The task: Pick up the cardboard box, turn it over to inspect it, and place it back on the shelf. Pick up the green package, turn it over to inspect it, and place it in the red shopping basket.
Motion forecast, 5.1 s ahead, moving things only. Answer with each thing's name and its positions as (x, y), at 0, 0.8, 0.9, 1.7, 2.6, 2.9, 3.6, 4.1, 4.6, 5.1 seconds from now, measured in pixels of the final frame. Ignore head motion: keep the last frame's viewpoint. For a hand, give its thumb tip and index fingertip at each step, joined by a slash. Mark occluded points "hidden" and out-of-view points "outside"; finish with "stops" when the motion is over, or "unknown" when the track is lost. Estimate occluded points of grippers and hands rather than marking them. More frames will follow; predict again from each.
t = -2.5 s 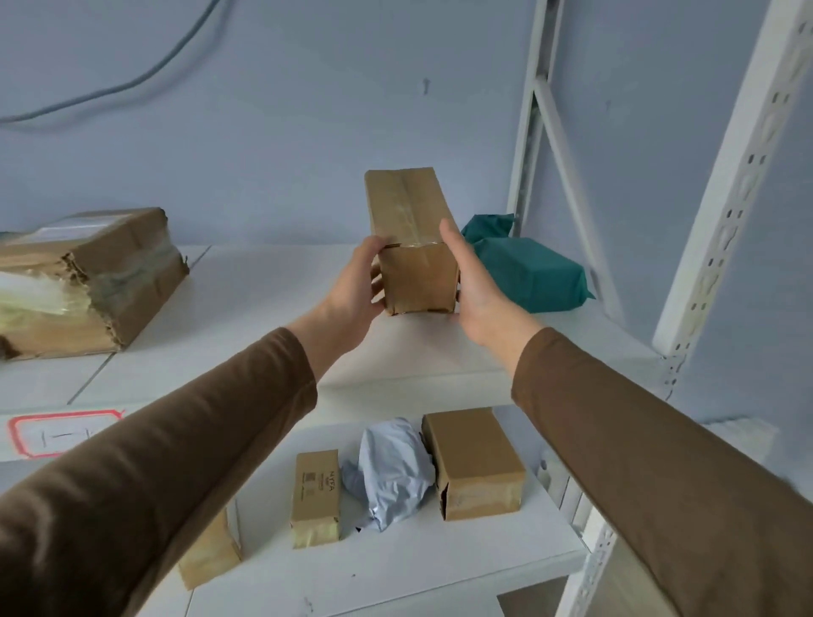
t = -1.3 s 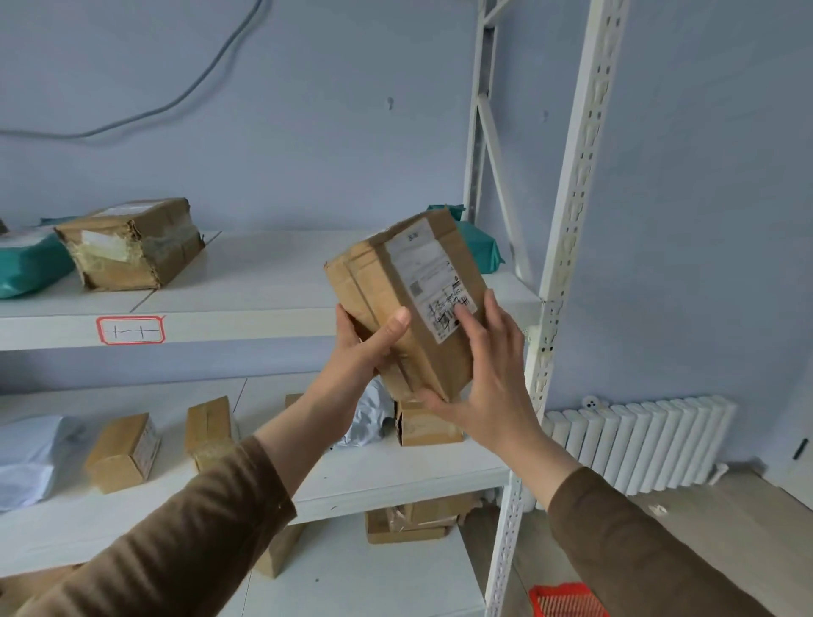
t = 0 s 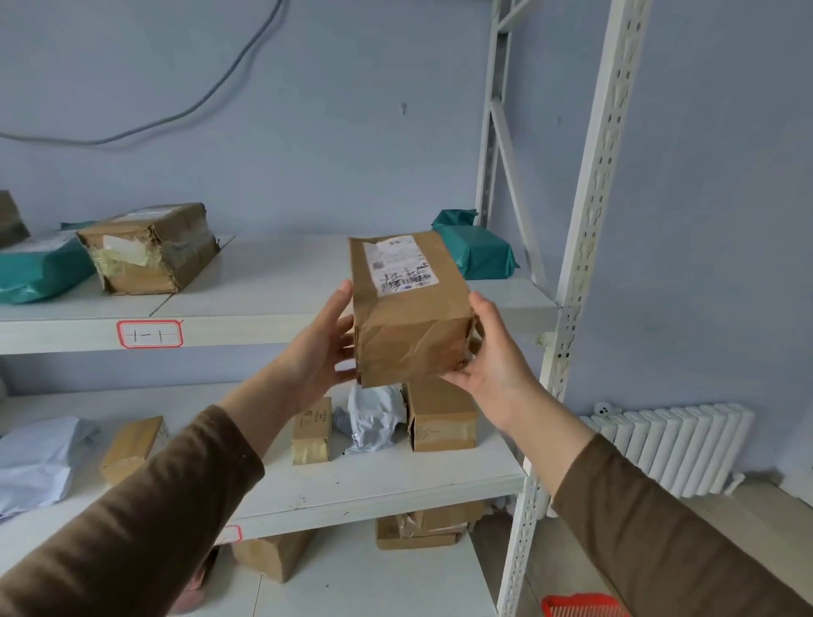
crumpled cardboard box: (409, 305) (368, 253) (351, 244) (285, 252) stops
green plastic package: (475, 248) (475, 248) (475, 248) (475, 248) (475, 248) (472, 253) (418, 241) (421, 251) (481, 288) (470, 298)
left hand: (352, 284)/(386, 319) (331, 262)/(329, 273) (317, 248)/(324, 261) (253, 231)/(248, 240) (461, 233)/(450, 238) (452, 240)/(454, 249) (408, 263)/(423, 274) (409, 297)/(433, 301) (453, 311)/(448, 285) (496, 333)/(493, 330)
right hand: (466, 294)/(452, 300) (403, 276)/(390, 278) (383, 258)/(374, 264) (307, 237)/(306, 249) (485, 233)/(510, 230) (483, 244)/(493, 255) (431, 277)/(447, 256) (452, 324)/(465, 309) (525, 324)/(495, 328) (519, 321)/(500, 323)

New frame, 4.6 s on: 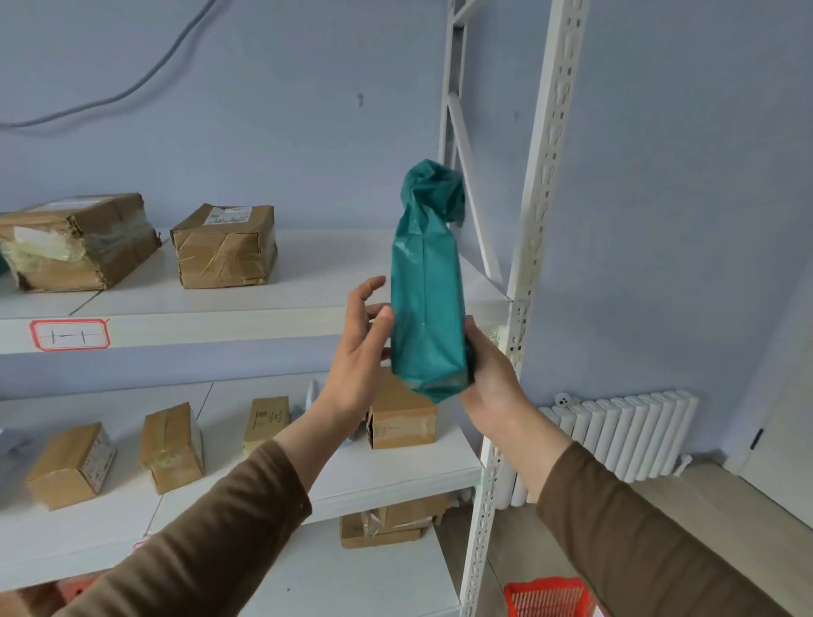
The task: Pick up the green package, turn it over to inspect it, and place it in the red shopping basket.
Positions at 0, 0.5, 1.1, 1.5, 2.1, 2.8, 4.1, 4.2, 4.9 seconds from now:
green plastic package: (429, 282) (420, 293) (460, 308) (525, 352) (633, 475) (642, 552) outside outside outside
left hand: (389, 305)/(386, 279) (433, 327)/(435, 324) (469, 374)/(440, 339) (516, 432)/(485, 382) (631, 543)/(603, 497) (657, 605)/(628, 582) outside outside outside
right hand: (467, 318)/(440, 322) (461, 314)/(445, 317) (485, 374)/(484, 347) (538, 430)/(538, 403) (655, 535)/(649, 520) (673, 597)/(671, 599) outside outside outside

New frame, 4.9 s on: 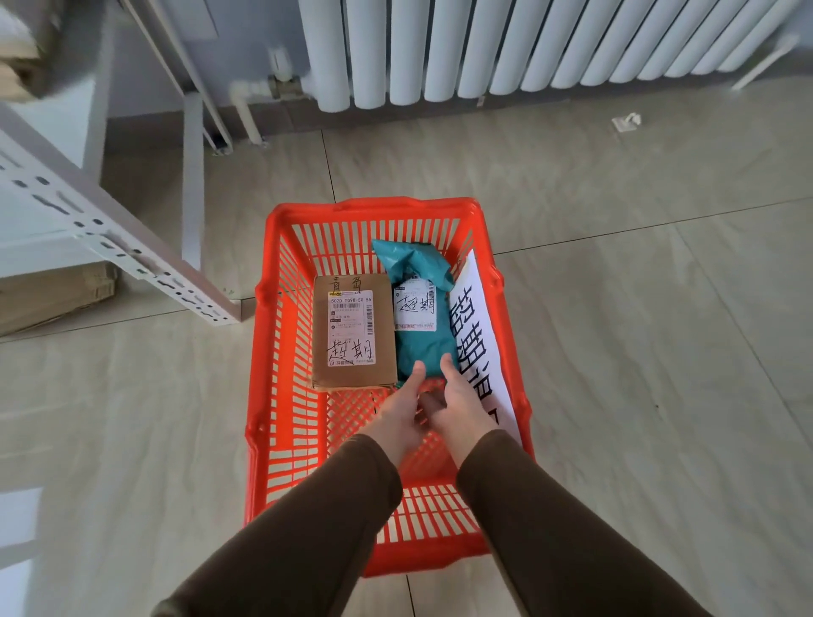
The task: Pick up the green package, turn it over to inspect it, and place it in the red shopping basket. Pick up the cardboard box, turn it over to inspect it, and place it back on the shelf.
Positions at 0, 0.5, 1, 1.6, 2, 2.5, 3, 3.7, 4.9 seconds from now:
left hand: (429, 359)/(435, 383) (236, 142)/(283, 193) unknown
right hand: (433, 352)/(425, 367) (353, 149)/(342, 172) unknown

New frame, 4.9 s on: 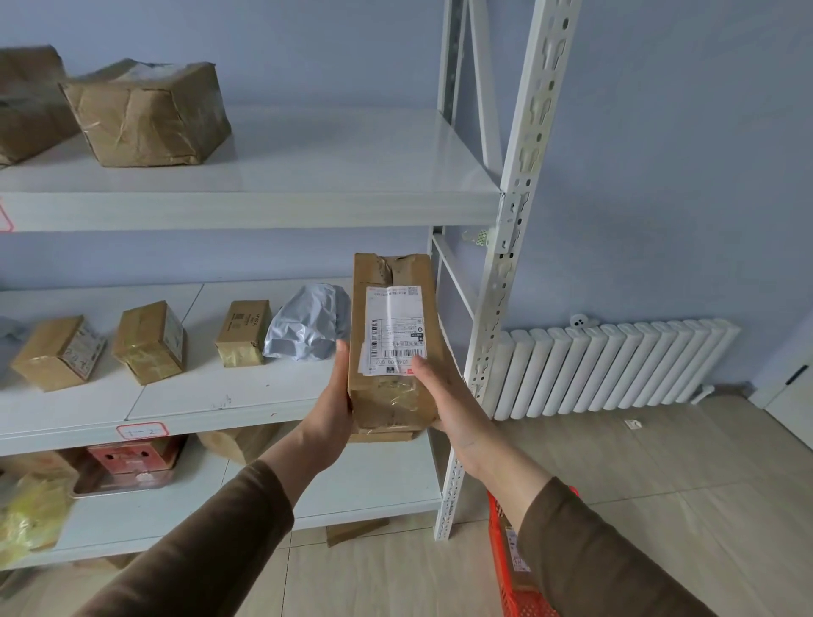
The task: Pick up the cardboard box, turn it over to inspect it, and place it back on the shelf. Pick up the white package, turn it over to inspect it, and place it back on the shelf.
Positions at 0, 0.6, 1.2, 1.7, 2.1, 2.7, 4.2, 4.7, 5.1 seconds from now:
smooth medium cardboard box: (395, 341) (387, 331) (404, 303) (398, 303) stops
white plastic package: (306, 322) (306, 322) (306, 322) (306, 322) (308, 317) (317, 341) (362, 360) (372, 388) (348, 380)
left hand: (342, 341)/(385, 342) (332, 349)/(364, 354) (388, 314)/(393, 301) (389, 297)/(377, 305) (318, 296)/(311, 285) (299, 333)/(302, 335) (341, 392)/(324, 380) (319, 403)/(344, 360) (288, 385)/(290, 373)
right hand: (404, 356)/(412, 333) (367, 382)/(386, 346) (425, 313)/(416, 306) (424, 298)/(420, 315) (347, 329)/(352, 338) (312, 321)/(323, 327) (402, 370)/(390, 349) (425, 339)/(383, 366) (375, 374)/(357, 374)

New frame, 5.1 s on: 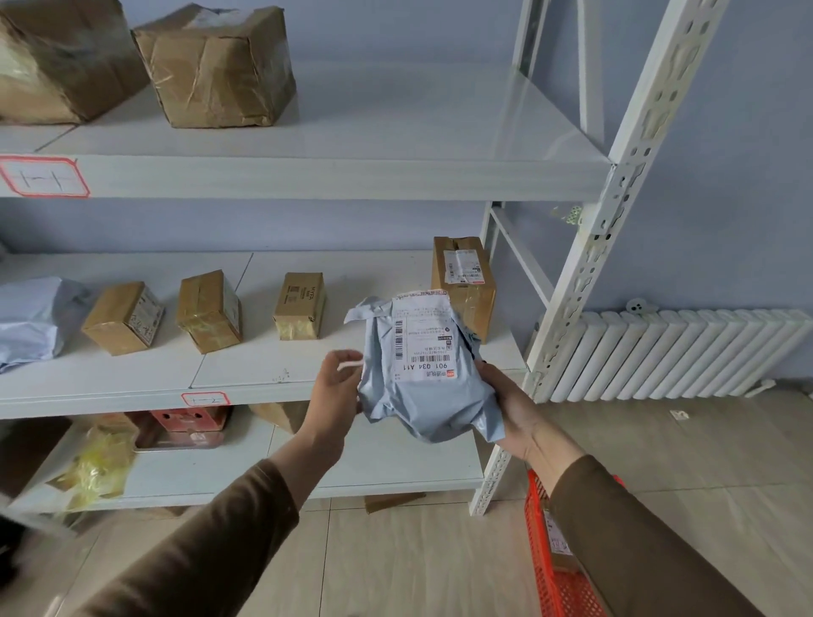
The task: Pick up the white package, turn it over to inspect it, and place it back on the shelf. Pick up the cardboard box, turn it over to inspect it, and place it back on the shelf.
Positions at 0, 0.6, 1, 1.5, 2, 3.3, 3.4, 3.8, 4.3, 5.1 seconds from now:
white plastic package: (423, 366) (383, 329) (379, 295) (383, 292) (391, 290) stops
small printed cardboard box: (300, 305) (300, 305) (300, 305) (300, 305) (300, 303) (302, 312) (299, 316) (284, 323) (316, 321) (294, 317)
left hand: (362, 370)/(363, 357) (365, 338)/(352, 326) (369, 303)/(362, 293) (370, 293)/(348, 281) (285, 300)/(279, 294) (249, 325)/(267, 317) (250, 331)/(264, 320) (256, 331)/(294, 327) (305, 372)/(298, 326) (268, 317)/(318, 317)
right hand: (468, 367)/(438, 363) (413, 323)/(407, 339) (395, 298)/(394, 305) (400, 301)/(409, 289) (309, 309)/(321, 297) (346, 313)/(328, 321) (342, 316)/(323, 325) (247, 346)/(299, 306) (341, 380)/(361, 315) (256, 385)/(285, 314)

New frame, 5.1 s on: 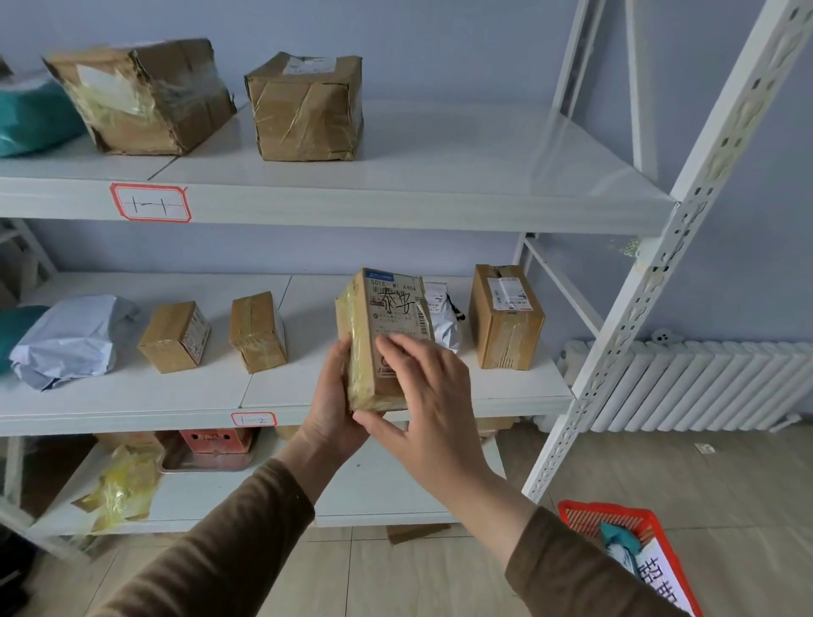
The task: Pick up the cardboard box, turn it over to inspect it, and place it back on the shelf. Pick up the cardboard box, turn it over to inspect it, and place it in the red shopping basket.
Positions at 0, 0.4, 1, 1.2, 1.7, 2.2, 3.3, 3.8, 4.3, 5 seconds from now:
small printed cardboard box: (385, 338) (359, 334) (349, 347) (341, 327) (343, 311) stops
small taped cardboard box: (258, 332) (258, 332) (258, 332) (258, 332) (258, 332) (258, 332) (284, 328) (308, 353) (310, 360) (328, 366)
left hand: (354, 338)/(395, 340) (327, 332)/(367, 333) (323, 346)/(329, 356) (330, 338)/(342, 341) (338, 323)/(348, 327) (312, 312)/(308, 300) (241, 328)/(243, 314) (272, 357)/(290, 368) (265, 360)/(279, 361) (289, 406)/(255, 357)
right hand: (357, 403)/(385, 336) (382, 370)/(389, 355) (350, 351)/(363, 364) (351, 336)/(358, 348) (364, 327)/(358, 329) (321, 336)/(333, 342) (311, 319)/(286, 337) (358, 347)/(324, 371) (318, 346)/(322, 358) (348, 365)/(326, 360)

